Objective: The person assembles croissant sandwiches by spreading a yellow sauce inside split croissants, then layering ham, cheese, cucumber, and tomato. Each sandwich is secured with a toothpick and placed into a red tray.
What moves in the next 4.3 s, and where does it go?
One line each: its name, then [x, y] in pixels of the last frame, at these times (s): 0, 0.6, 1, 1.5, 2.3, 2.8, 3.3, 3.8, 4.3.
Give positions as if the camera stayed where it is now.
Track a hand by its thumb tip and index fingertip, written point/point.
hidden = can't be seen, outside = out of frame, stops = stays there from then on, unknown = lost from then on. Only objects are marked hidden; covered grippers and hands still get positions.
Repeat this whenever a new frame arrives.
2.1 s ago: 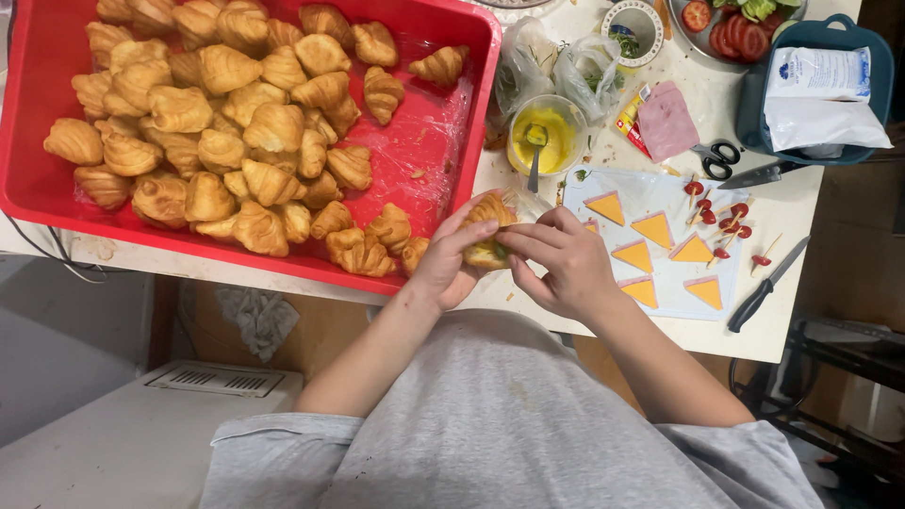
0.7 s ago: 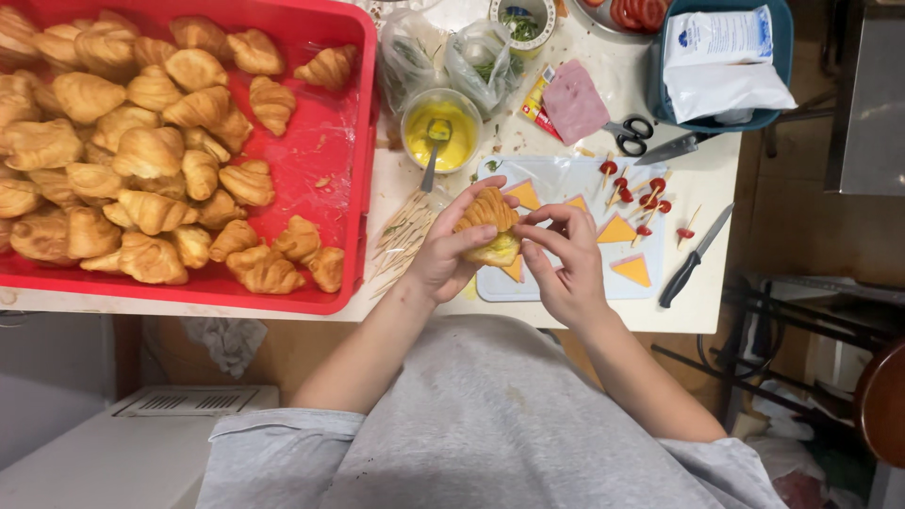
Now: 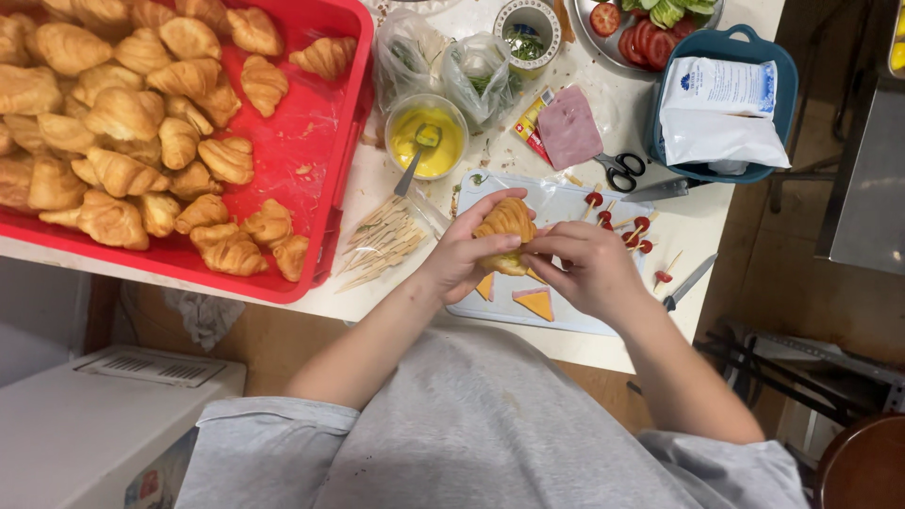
split croissant: [506, 235] [496, 228] [490, 229] [463, 226] [469, 219] [465, 202] [499, 222] [496, 244] [471, 198]
tomato slice: [605, 18] [605, 18] [605, 18] [593, 20] [576, 23] [588, 51] [512, 235] [495, 275] [481, 225]
small lettuce piece: [512, 262] [500, 254] [493, 250] [462, 239] [474, 235] [469, 217] hidden hidden hidden
left hand: [513, 241]/[523, 195] [505, 236]/[516, 190] [492, 231]/[503, 190] [463, 216]/[466, 190] [475, 220]/[482, 191] [466, 197]/[469, 175] [499, 212]/[509, 187] [500, 243]/[509, 204] [480, 211]/[478, 166]
right hand: [527, 261]/[527, 248] [506, 270]/[510, 263] [555, 260]/[551, 250] [587, 253]/[589, 244] [583, 42]/[582, 31] [584, 62]/[584, 53] [529, 254]/[525, 237] [503, 308]/[504, 283] [602, 112]/[608, 99]

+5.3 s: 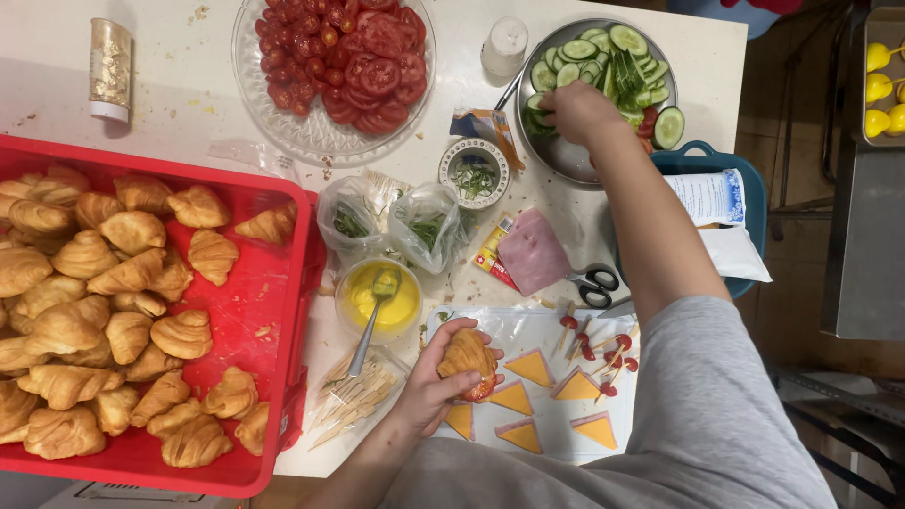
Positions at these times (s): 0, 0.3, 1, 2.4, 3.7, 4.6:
split croissant: [467, 361] [469, 362] [470, 343] [453, 435] [469, 435] [477, 461]
tomato slice: [479, 389] [482, 390] [476, 354] hidden hidden hidden
cucumber slice: [540, 103] [541, 113] [552, 286] [463, 447] hidden hidden
ham and cheese triangle: [519, 436] [519, 436] [519, 436] [523, 412] [490, 478] [490, 491]
left hand: [475, 378]/[475, 326] [476, 380]/[476, 326] [460, 335]/[470, 303] [450, 445]/[453, 392] [470, 450]/[470, 395] [473, 476]/[486, 418]
right hand: [554, 117]/[543, 106] [570, 123]/[540, 117] [568, 292]/[563, 276] [520, 417]/[544, 402] [516, 476]/[508, 447] outside

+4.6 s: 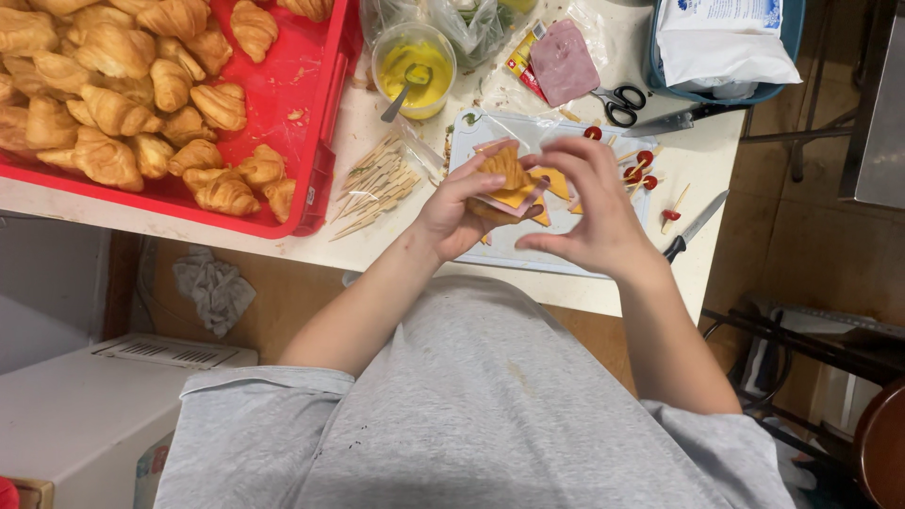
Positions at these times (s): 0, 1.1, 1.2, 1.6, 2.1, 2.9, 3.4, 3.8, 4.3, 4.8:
split croissant: [502, 178] [448, 207] [426, 216] [355, 228] [468, 216] [469, 204] [436, 177] [438, 158] [440, 154] [438, 140]
ham and cheese triangle: [512, 198] [461, 215] [439, 227] [363, 242] [461, 234] [469, 222] [436, 201] [440, 188] [442, 184] [442, 170]
cherry tomato on a toothpick: [670, 215] [670, 215] [670, 215] [670, 215] [695, 205] [599, 155] [532, 34] outside outside outside
left hand: [498, 178]/[513, 144] [451, 189]/[460, 177] [426, 206]/[428, 193] [339, 226]/[343, 206] [456, 205]/[469, 191] [455, 195]/[461, 179] [427, 170]/[440, 157] [432, 155]/[447, 144] [434, 151]/[449, 140] [434, 137]/[447, 125]
right hand: [517, 243]/[536, 161] [455, 248]/[456, 184] [446, 254]/[446, 185] [432, 236]/[429, 227] [687, 216]/[704, 218] [584, 193]/[584, 182] [560, 129]/[564, 120] [486, 63]/[480, 61] [492, 51]/[493, 48] [502, 45]/[497, 39]

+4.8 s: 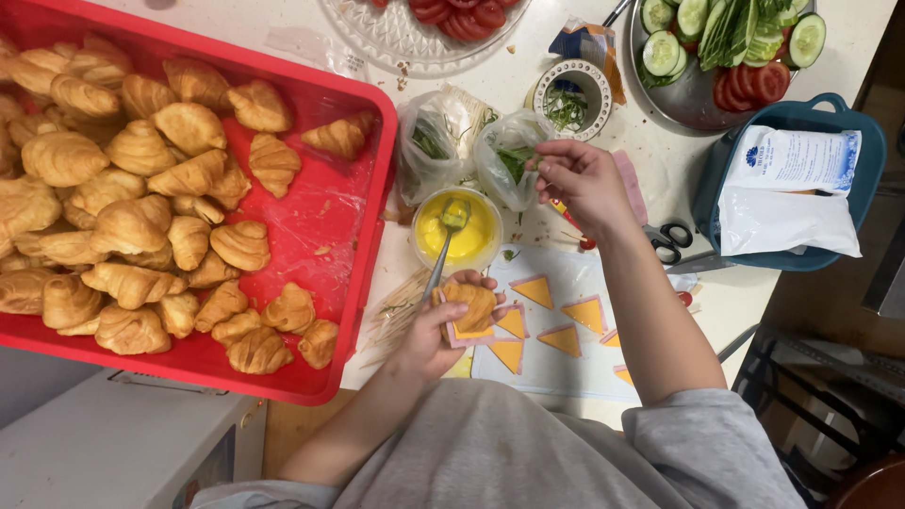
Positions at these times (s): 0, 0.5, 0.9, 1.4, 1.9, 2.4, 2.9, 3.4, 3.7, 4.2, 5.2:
split croissant: [468, 305] [465, 307] [470, 305] [472, 303] [472, 303] [472, 306] [472, 307] [484, 295] [496, 343] [491, 377] [480, 333]
ham and cheese triangle: [470, 329] [466, 331] [472, 330] [473, 328] [473, 328] [473, 333] [472, 332] [481, 321] [498, 372] [497, 404] [485, 358]
parsley sprig: hidden hidden hidden [506, 153] [503, 152] [507, 158] [512, 157] [531, 292] [515, 364] [507, 394] [488, 336]
left hand: [465, 308]/[478, 279] [462, 310]/[473, 281] [467, 307]/[479, 279] [470, 304]/[479, 277] [469, 307]/[479, 279] [469, 309]/[480, 281] [468, 311]/[480, 281] [472, 295]/[488, 259] [494, 353]/[512, 304] [499, 397]/[508, 331] [482, 346]/[485, 297]
right hand: [546, 165]/[540, 152] [527, 174]/[519, 162] [524, 164]/[523, 159] [519, 156]/[518, 140] [506, 160]/[504, 146] [510, 162]/[510, 159] [515, 157]/[513, 149] [550, 296]/[543, 290] [529, 370]/[531, 363] [522, 410]/[521, 393] [629, 262]/[631, 251]

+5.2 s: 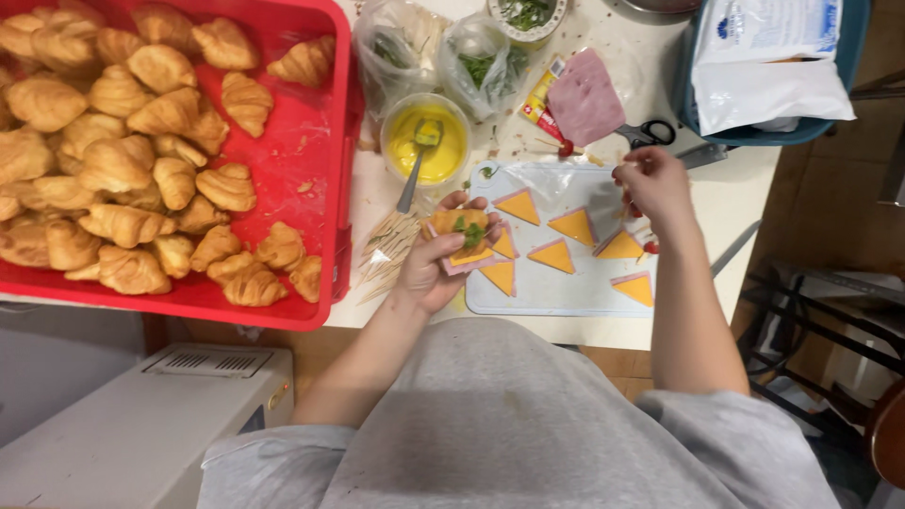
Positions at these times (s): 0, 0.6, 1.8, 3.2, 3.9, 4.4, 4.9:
split croissant: [461, 230] [468, 303] [472, 312] [479, 317] [479, 314] [481, 328] outside
ham and cheese triangle: [468, 256] [485, 290] [487, 295] [489, 291] [492, 287] [495, 291] [420, 365]
cherry tomato on a toothpick: [624, 178] [535, 257] [532, 258] [504, 271] [501, 276] [506, 276] [408, 356]
parsley sprig: [468, 232] [495, 267] [494, 270] [495, 273] [495, 270] [499, 274] [416, 352]
left hand: [462, 241]/[463, 197] [482, 278]/[484, 229] [486, 280]/[486, 232] [450, 234]/[486, 234] [454, 221]/[488, 229] [460, 227]/[495, 234] [359, 327]/[386, 330]
right hand: [618, 168]/[620, 159] [546, 254]/[554, 249] [535, 247]/[542, 248] [507, 264]/[515, 257] [515, 274]/[522, 265] [513, 263]/[526, 269] [406, 351]/[415, 342]

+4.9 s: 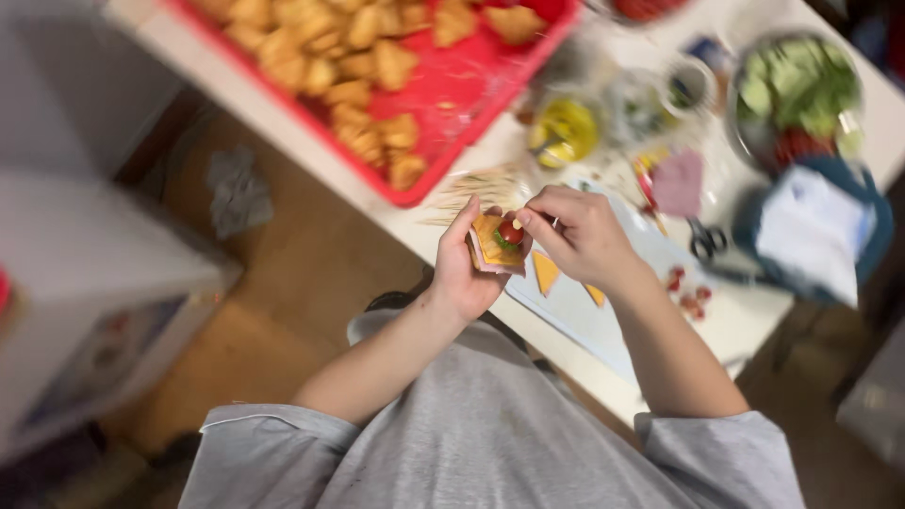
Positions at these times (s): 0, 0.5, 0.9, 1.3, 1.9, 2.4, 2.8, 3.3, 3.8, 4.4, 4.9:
split croissant: [496, 240] [113, 470] outside outside outside outside hidden hidden hidden hidden hidden
ham and cheese triangle: [496, 257] [238, 395] outside outside [19, 450] hidden hidden hidden hidden hidden hidden
cherry tomato on a toothpick: [511, 230] [233, 367] [45, 484] outside [2, 439] hidden hidden hidden hidden hidden hidden
parsley sprig: [503, 242] [233, 377] [50, 495] outside hidden hidden hidden hidden hidden hidden hidden
split croissant: [424, 114] [424, 114] [424, 114] [424, 114] [424, 114] [424, 114] [424, 114] [479, 179] [669, 252] [687, 195] [655, 139]
left hand: [472, 197]/[492, 211] [177, 372]/[220, 353] outside/[29, 466] outside outside [100, 485]/[111, 458] [360, 359]/[370, 347] [477, 202]/[488, 174] [617, 257]/[625, 232] [646, 217]/[634, 182] [614, 172]/[605, 144]
right hand: [522, 219]/[527, 221] [264, 421]/[209, 364] outside/[8, 495] [4, 458]/outside [48, 440]/outside [221, 398]/[216, 366] [483, 362]/[498, 349] [572, 326]/[578, 319] [633, 293]/[652, 278] [646, 236]/[642, 217] [629, 225]/[640, 207]

